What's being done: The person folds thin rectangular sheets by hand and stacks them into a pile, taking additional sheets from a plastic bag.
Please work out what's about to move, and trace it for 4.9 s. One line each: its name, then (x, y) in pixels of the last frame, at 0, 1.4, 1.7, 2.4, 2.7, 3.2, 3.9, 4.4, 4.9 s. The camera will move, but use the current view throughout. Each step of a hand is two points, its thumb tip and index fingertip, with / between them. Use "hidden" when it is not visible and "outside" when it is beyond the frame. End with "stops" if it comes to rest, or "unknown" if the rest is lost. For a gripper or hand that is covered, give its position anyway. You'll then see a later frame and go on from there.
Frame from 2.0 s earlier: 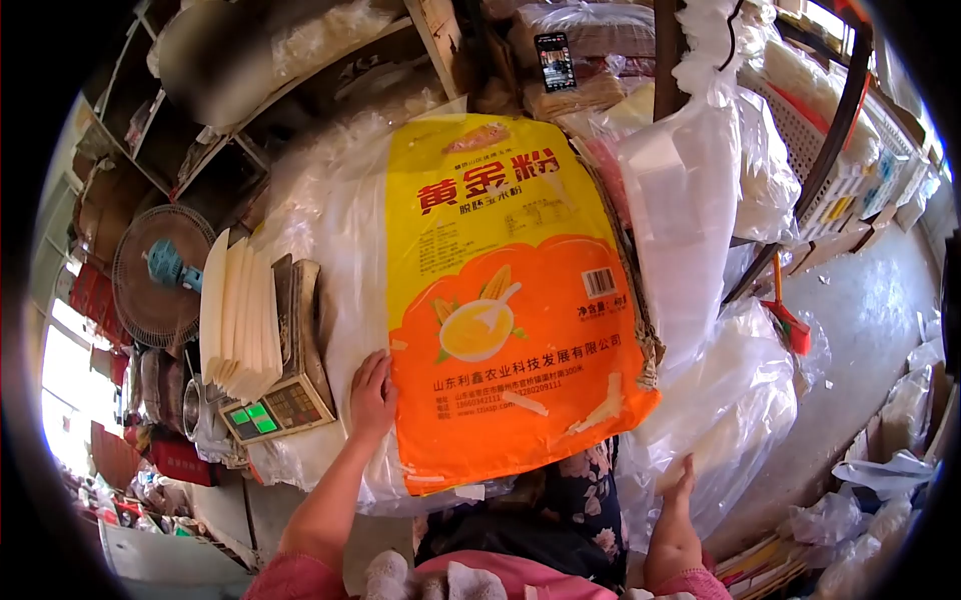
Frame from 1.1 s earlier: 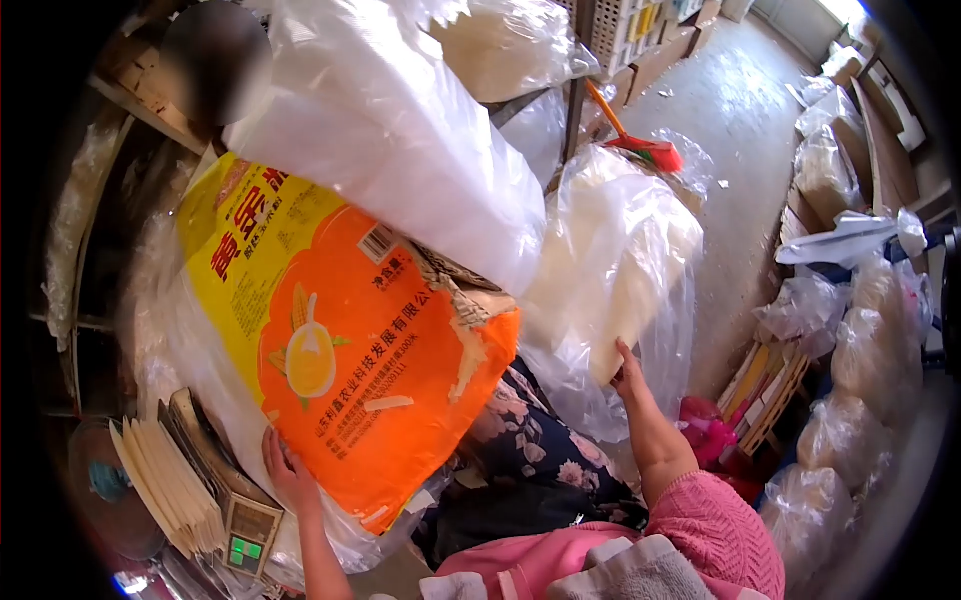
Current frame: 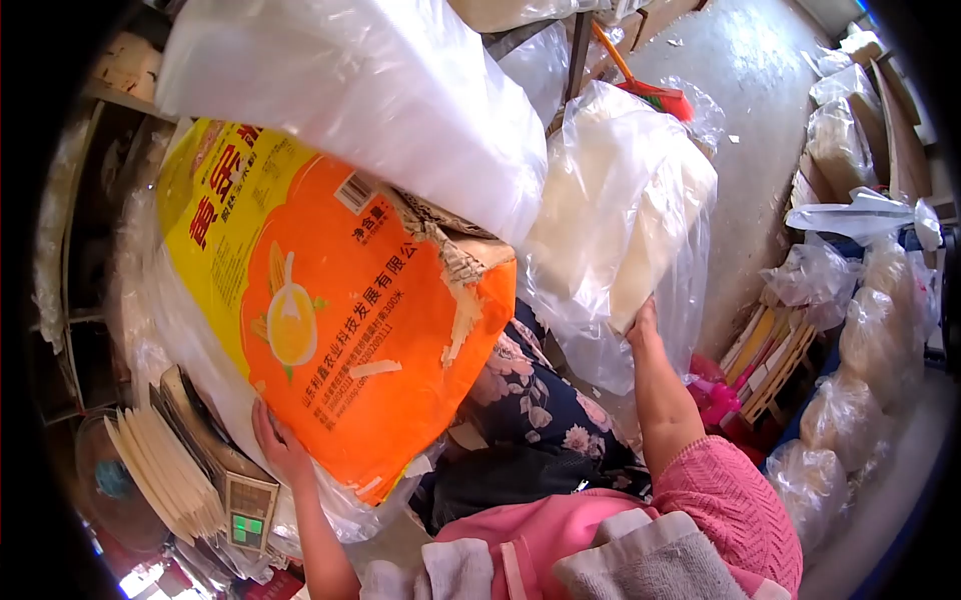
right hand: (646, 291)/(630, 294) (618, 298)/(619, 306) (617, 295)/(617, 303) (620, 298)/(621, 306) (628, 293)/(631, 296) (630, 291)/(630, 295) (623, 285)/(618, 287) (622, 284)/(610, 287) (617, 285)/(608, 285)

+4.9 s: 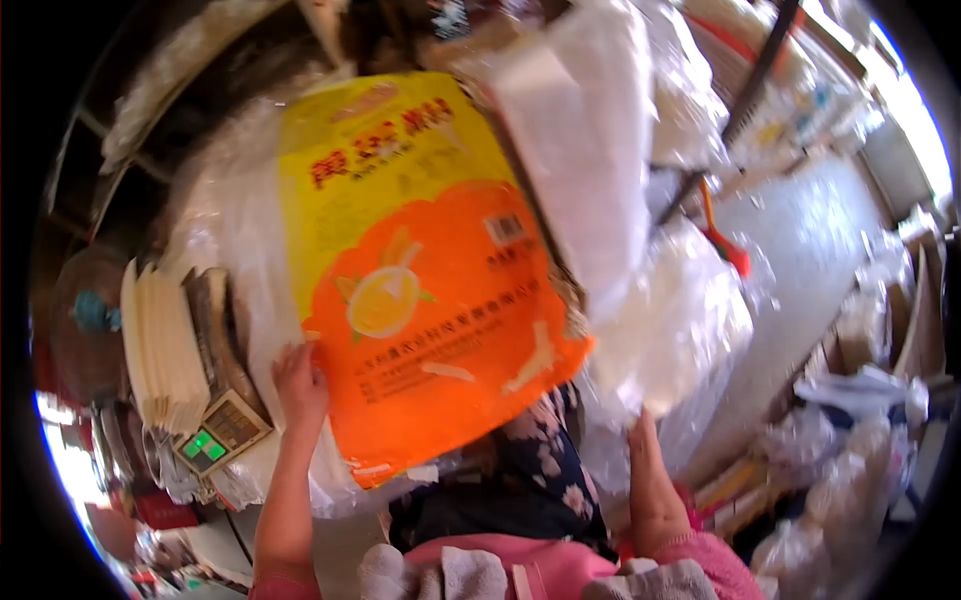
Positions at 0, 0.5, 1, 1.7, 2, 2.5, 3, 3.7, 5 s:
stack of large cream sheets: (665, 330) (670, 345) (663, 341) (667, 344) (671, 353) (720, 355) (703, 403) (752, 317) (788, 391)
large clear plastic bag: (665, 337) (665, 337) (668, 341) (678, 339) (683, 339) (703, 369) (716, 369) stops
left hand: (310, 371)/(308, 346) (610, 440)/(617, 425) (608, 430)/(614, 420) (607, 424)/(617, 402) (621, 422)/(627, 418) (647, 397)/(635, 341) (668, 465)/(705, 415) (722, 345)/(733, 313) (740, 429)/(751, 366)
right hand: (637, 395)/(629, 392) (636, 387)/(630, 390) (643, 381)/(639, 387) (651, 370)/(649, 376) (677, 368)/(673, 374) (760, 370)/(754, 381) (795, 412)/(783, 420) (894, 363)/(882, 327) (905, 371)/(931, 335)

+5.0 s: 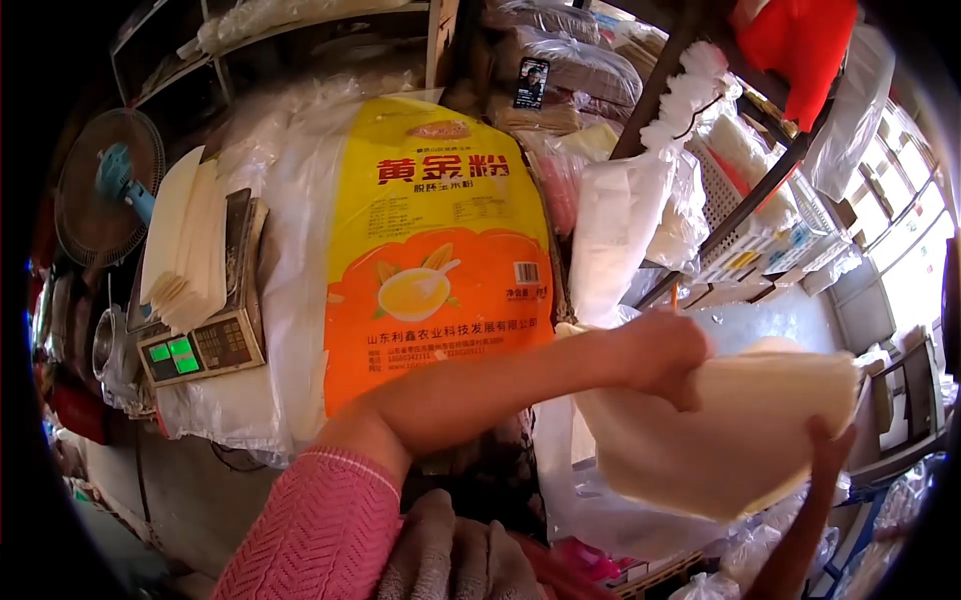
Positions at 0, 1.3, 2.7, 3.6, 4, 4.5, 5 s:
stack of large cream sheets: (713, 427) (396, 276) stops
large clear plastic bag: (623, 502) (623, 502) (626, 385) (650, 377) (635, 380) (594, 402) (614, 387)
pink spray bottle: (589, 561) (589, 561) (589, 561) (589, 561) (589, 561) (589, 561) (639, 474)
left hand: (682, 402)/(690, 368) (304, 266)/(304, 271) (398, 343)/(400, 304) (398, 340)/(403, 300) (408, 339)/(405, 297) (400, 335)/(386, 293) unknown
right hand: (812, 418)/(840, 399) (458, 162)/(471, 176) (561, 413)/(561, 406) (607, 347)/(614, 334) (649, 457)/(651, 453) (622, 459)/(623, 459) (631, 457)/(624, 456)

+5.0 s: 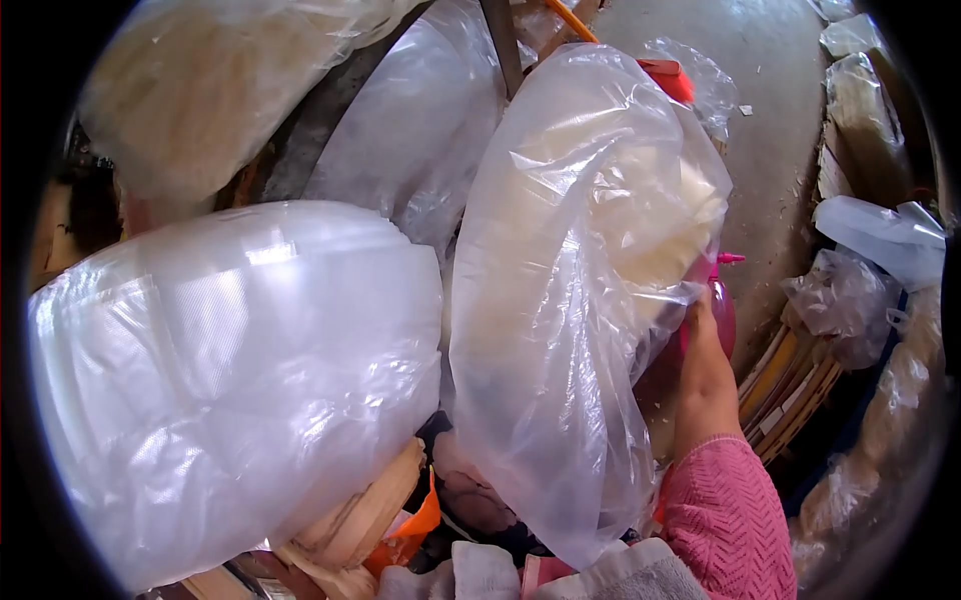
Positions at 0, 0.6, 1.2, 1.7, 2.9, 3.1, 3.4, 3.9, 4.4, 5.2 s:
pink spray bottle: (715, 312) (731, 333) (670, 367) stops
right hand: (690, 274)/(681, 274) (738, 334)/(740, 333) (669, 413)/(677, 395) (635, 326)/(651, 292) unknown

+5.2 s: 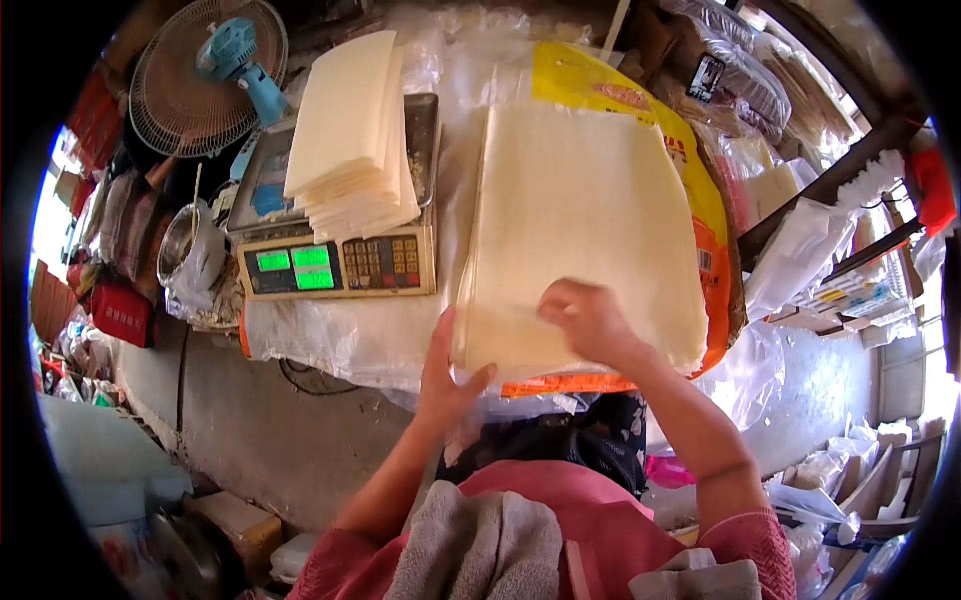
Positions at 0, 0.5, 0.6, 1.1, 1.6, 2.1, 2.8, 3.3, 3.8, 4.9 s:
thin cream sheet: (578, 237) (598, 202) (667, 108) (617, 249) (585, 275) (582, 239) (614, 245) (582, 260) (576, 242) (583, 228)
left hand: (490, 365)/(465, 312) (573, 353)/(575, 317) (573, 353)/(576, 316) (514, 307)/(513, 274) (486, 294)/(486, 280) (554, 311)/(545, 257) (508, 292)/(528, 259) (503, 302)/(511, 292) (550, 309)/(540, 247) (561, 235)/(538, 195)
right hand: (557, 304)/(555, 305) (653, 247)/(646, 232) (734, 158)/(730, 157) (630, 382)/(614, 352) (688, 329)/(684, 304) (662, 275)/(674, 258) (587, 288)/(579, 243) (634, 336)/(629, 314) (624, 280)/(649, 247) (615, 248)/(625, 213)

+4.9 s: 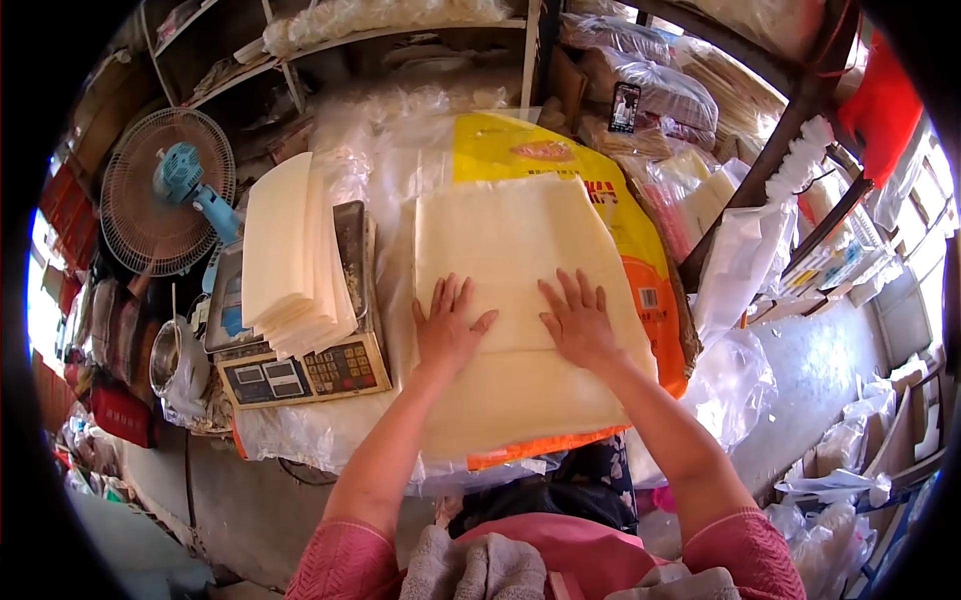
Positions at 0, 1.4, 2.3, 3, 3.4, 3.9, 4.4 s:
thin cream sheet: (510, 304) (283, 249) (281, 241) stops
thin cream sheet: hidden (495, 325) (515, 301) (527, 322) (518, 328) (510, 315) (518, 322)
left hand: (492, 316)/(465, 281) (272, 222)/(263, 196) (498, 410)/(499, 375) (439, 380)/(441, 360) (420, 372)/(420, 362) (491, 382)/(468, 330) (435, 375)/(439, 359)
right hand: (545, 316)/(549, 280) (534, 348)/(525, 333) (516, 412)/(510, 361) (561, 448)/(532, 430) (627, 374)/(627, 361) (592, 326)/(608, 304) (522, 367)/(520, 325)

